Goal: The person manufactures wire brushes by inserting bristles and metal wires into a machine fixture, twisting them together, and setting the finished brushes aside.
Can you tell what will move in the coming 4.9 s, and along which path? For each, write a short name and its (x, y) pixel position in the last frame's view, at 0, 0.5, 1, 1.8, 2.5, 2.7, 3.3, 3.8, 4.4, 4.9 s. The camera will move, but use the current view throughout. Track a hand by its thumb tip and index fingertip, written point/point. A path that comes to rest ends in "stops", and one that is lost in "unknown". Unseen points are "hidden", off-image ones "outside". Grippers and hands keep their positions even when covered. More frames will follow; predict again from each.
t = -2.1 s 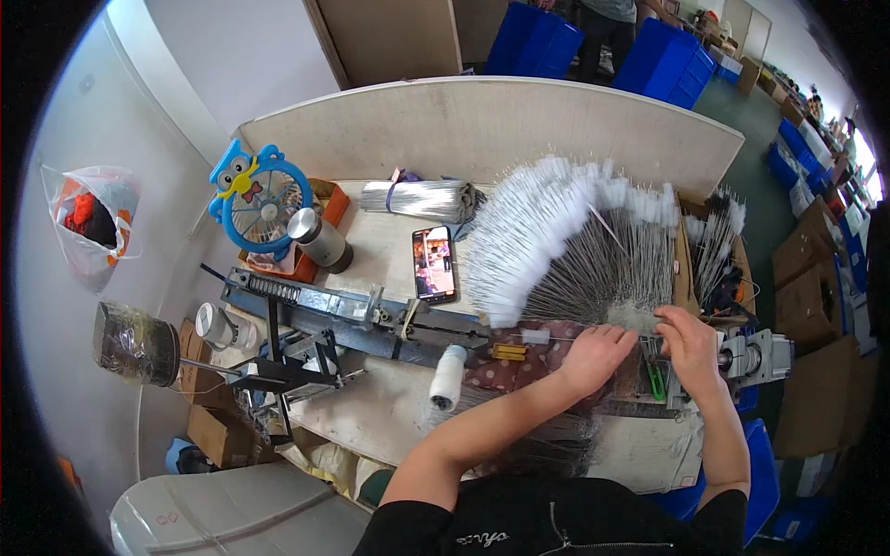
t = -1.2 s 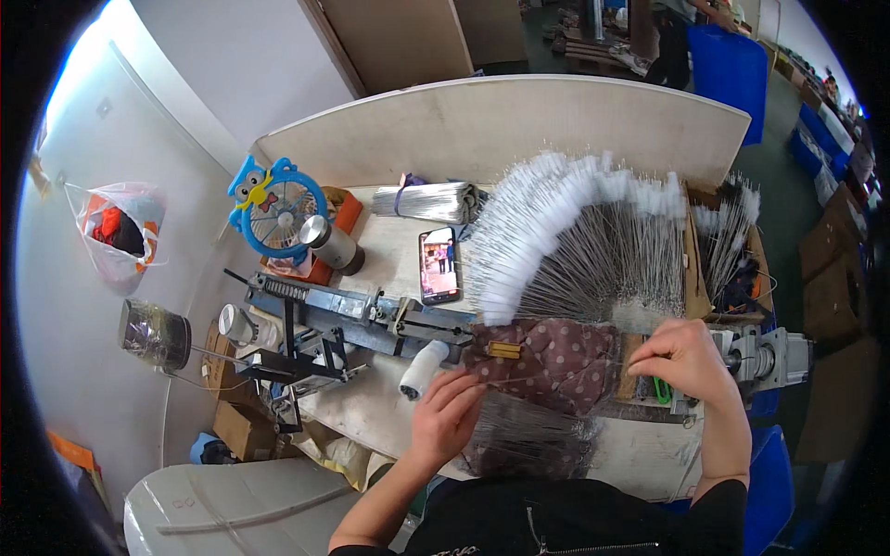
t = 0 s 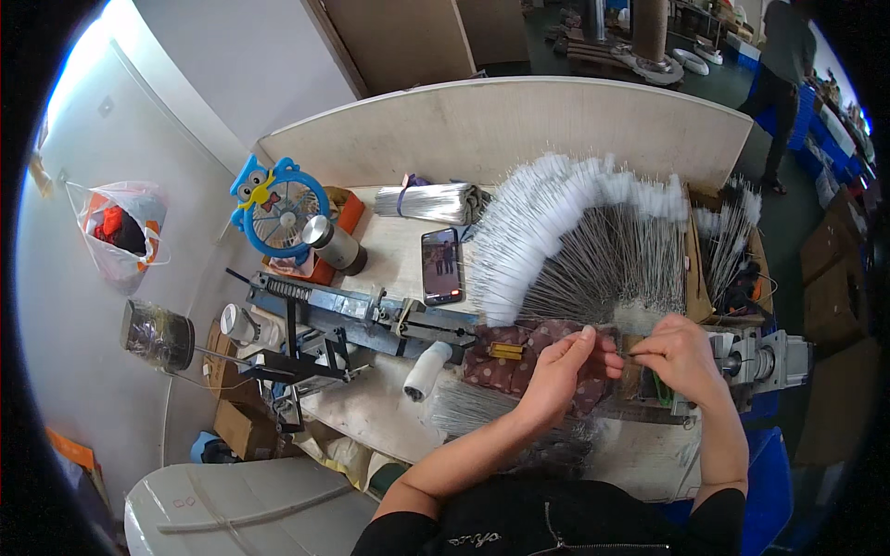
yellow bristle clip: (506, 352) (506, 352) (506, 352) (518, 354) (514, 365) (529, 388) (573, 359) (515, 332) stops
white clamp handle: (427, 370) (427, 373) (486, 377) (478, 379) stops
thin metal brush wire: (609, 352) (579, 354) (575, 353) stops
tuft of white bristles: hidden hidden hidden hidden (370, 372) (382, 381) (553, 341) (496, 340) (487, 338) (483, 336)
left hand: (587, 329)/(608, 348) (418, 372)/(445, 374) (503, 365)/(499, 378) (305, 424)/(293, 423) (373, 371)/(382, 374) (390, 382)/(397, 385) (553, 352)/(563, 350) (507, 348)/(520, 348) (462, 339)/(500, 335) (495, 347)/(501, 339)
right hand: (640, 360)/(639, 350) (488, 341)/(491, 338) (505, 344)/(503, 335) (519, 358)/(518, 345) (526, 369)/(523, 362) (554, 384)/(538, 372) (585, 361)/(582, 347) (519, 339)/(521, 326) (508, 351)/(515, 329) (516, 356)/(509, 338)

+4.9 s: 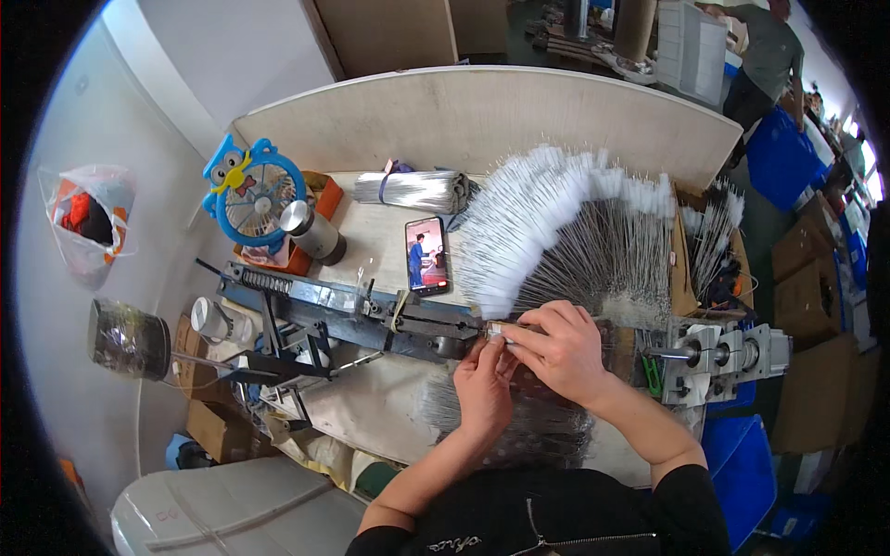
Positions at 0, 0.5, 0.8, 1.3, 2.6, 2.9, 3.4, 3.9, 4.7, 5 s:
yellow bristle clip: (512, 329) (519, 328) (514, 328) (514, 332) (505, 346) stops
white clamp handle: (480, 373) (480, 373) (480, 373) (480, 373) (480, 373) (480, 373) (480, 373) (433, 368) (425, 364) (425, 364)
thin metal brush wire: (572, 344) (572, 344) (572, 344) (572, 344) (572, 344) (572, 344) (572, 344) (572, 344) (580, 346) (584, 301)
tuft of white bristles: (495, 329) (499, 335) (506, 340) (504, 337) (522, 336) (522, 336) (522, 336) (522, 336) (538, 328) hidden
left hand: (495, 340)/(500, 332) (492, 339)/(501, 336) (502, 343)/(504, 336) (498, 343)/(500, 335) (479, 385)/(474, 362) (289, 403)/(300, 405) (349, 406)/(365, 398) (445, 364)/(486, 379) (610, 366)/(612, 355) (601, 327)/(603, 319)
right hand: (519, 349)/(512, 331) (519, 349)/(513, 328) (527, 351)/(524, 330) (518, 346)/(516, 322) (571, 415)/(572, 405) (567, 413)/(572, 408) (588, 408)/(591, 402) (600, 403)/(590, 396) (604, 410)/(601, 403) (600, 411)/(600, 403)

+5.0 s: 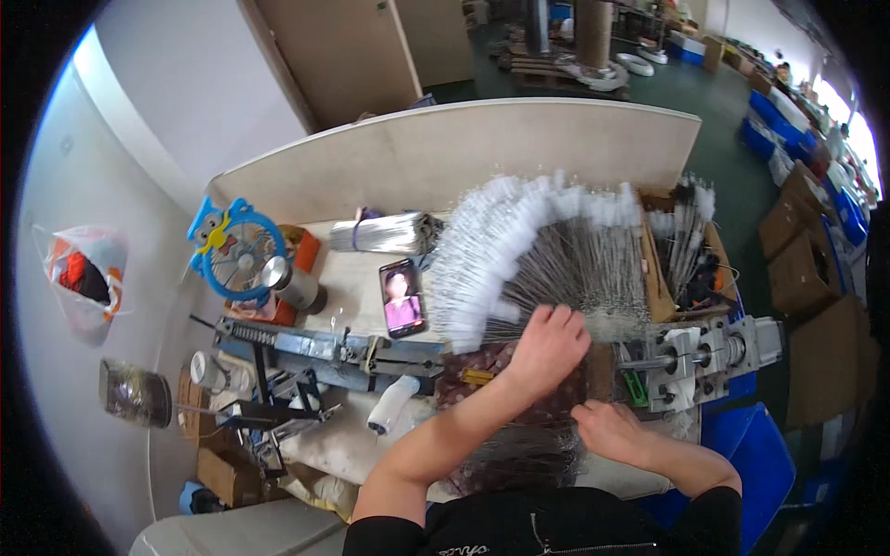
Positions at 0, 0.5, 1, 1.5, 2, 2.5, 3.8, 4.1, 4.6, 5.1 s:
yellow bristle clip: (477, 377) (477, 377) (477, 377) (477, 377) hidden hidden (484, 376) (497, 405) (528, 367) (526, 380)
white clamp handle: (392, 404) (392, 404) (392, 404) (392, 404) (397, 405) (462, 407) (447, 404) stops
thin metal brush wire: hidden (573, 382) (560, 384) (498, 376) (537, 364) stops
tuft of white bristles: hidden hidden hidden hidden hidden hidden hidden (346, 410) (488, 375) (489, 362)
left hand: (573, 346)/(574, 338) (564, 313)/(561, 308) (518, 430)/(526, 412) (452, 424)/(455, 412) (406, 408)/(417, 403) (466, 399)/(457, 412) (336, 413)/(355, 415) (340, 410)/(349, 414) (482, 387)/(492, 387) (490, 370)/(500, 368)
right hand: (584, 427)/(584, 419) (608, 376)/(608, 373) (614, 358)/(610, 349) (475, 380)/(474, 367) (460, 371)/(468, 360) (465, 372)/(469, 359) (492, 381)/(492, 367) (508, 411)/(510, 398) (547, 368)/(543, 353) (537, 381)/(537, 366)

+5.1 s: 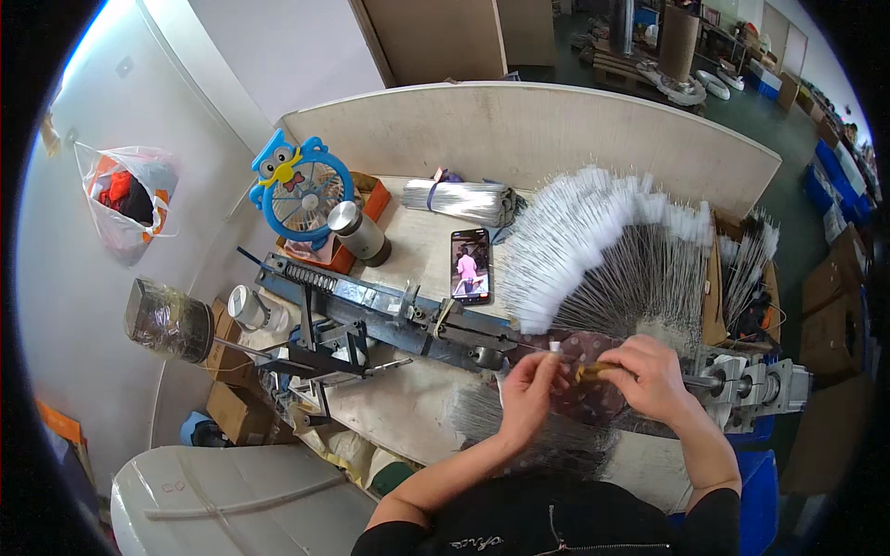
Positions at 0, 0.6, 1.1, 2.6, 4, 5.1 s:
yellow bristle clip: (592, 373) (557, 351) (541, 350) (549, 346) (531, 357) (531, 357)
tuft of white bristles: (555, 347) (536, 348) (539, 349) (547, 353) (556, 354) (556, 354)
left hand: (555, 356)/(563, 356) (532, 353)/(543, 364) (493, 350)/(526, 350) (528, 353)/(534, 347) (518, 390)/(515, 368) (524, 365)/(537, 367)
right hand: (601, 375)/(604, 360) (555, 351)/(557, 340) (538, 369)/(547, 338) (552, 364)/(552, 340) (594, 461)/(602, 452) (633, 429)/(628, 419)

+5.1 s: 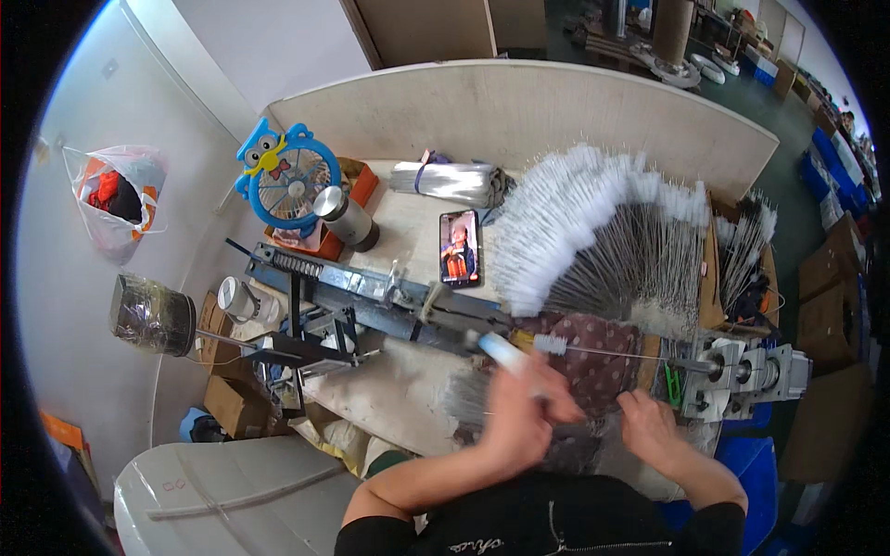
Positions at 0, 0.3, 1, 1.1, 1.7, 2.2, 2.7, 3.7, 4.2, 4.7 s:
yellow bristle clip: (523, 339) (523, 339) (523, 339) (523, 339) (523, 339) (523, 339) (523, 339) (560, 340) (582, 340) (601, 349)
white clamp handle: (505, 353) (450, 364) (450, 364) (450, 364) (450, 364) (516, 376) (496, 367) stops
thin metal brush wire: (598, 352) (598, 352) (631, 273) hidden hidden hidden hidden hidden hidden hidden
thin metal brush wire: hidden hidden (627, 294) (622, 319) (557, 372) (590, 343) stops
tuft of white bristles: hidden hidden hidden hidden hidden hidden hidden hidden (474, 365) (586, 338)
left hand: (515, 350)/(529, 353) (513, 399)/(534, 408) (632, 308)/(633, 299) (615, 325)/(622, 310) (515, 391)/(517, 382) (505, 355)/(501, 372) (517, 371)/(507, 372) (375, 351)/(390, 357) (461, 373)/(466, 375) (576, 347)/(582, 349)
right hand: (630, 416)/(624, 405) (722, 364)/(716, 353) (673, 339)/(674, 332) (667, 346)/(667, 342) (586, 356)/(587, 346) (517, 332)/(522, 330) (550, 379)/(540, 364) (548, 363)/(549, 349) (599, 349)/(597, 331) (611, 356)/(609, 339)

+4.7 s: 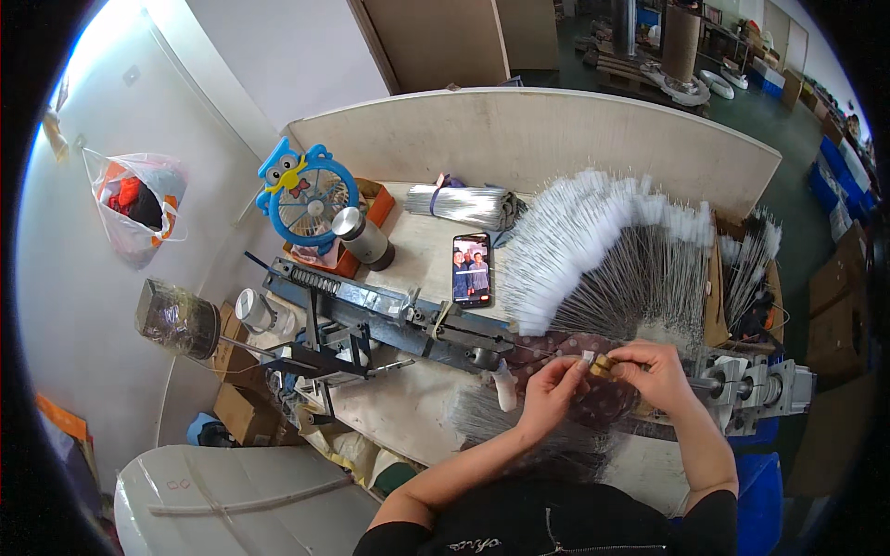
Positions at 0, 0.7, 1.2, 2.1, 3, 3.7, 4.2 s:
yellow bristle clip: (602, 366) (551, 347) stops
tuft of white bristles: (588, 356) (538, 348) (524, 349) (529, 346) stops
left hand: (578, 364)/(585, 367) (529, 356)/(540, 360) (491, 348)/(524, 342) (527, 356)/(533, 353) stops
right hand: (612, 372)/(611, 357) (550, 355)/(551, 346) (539, 365)/(546, 341) (556, 367)/(550, 347) stops

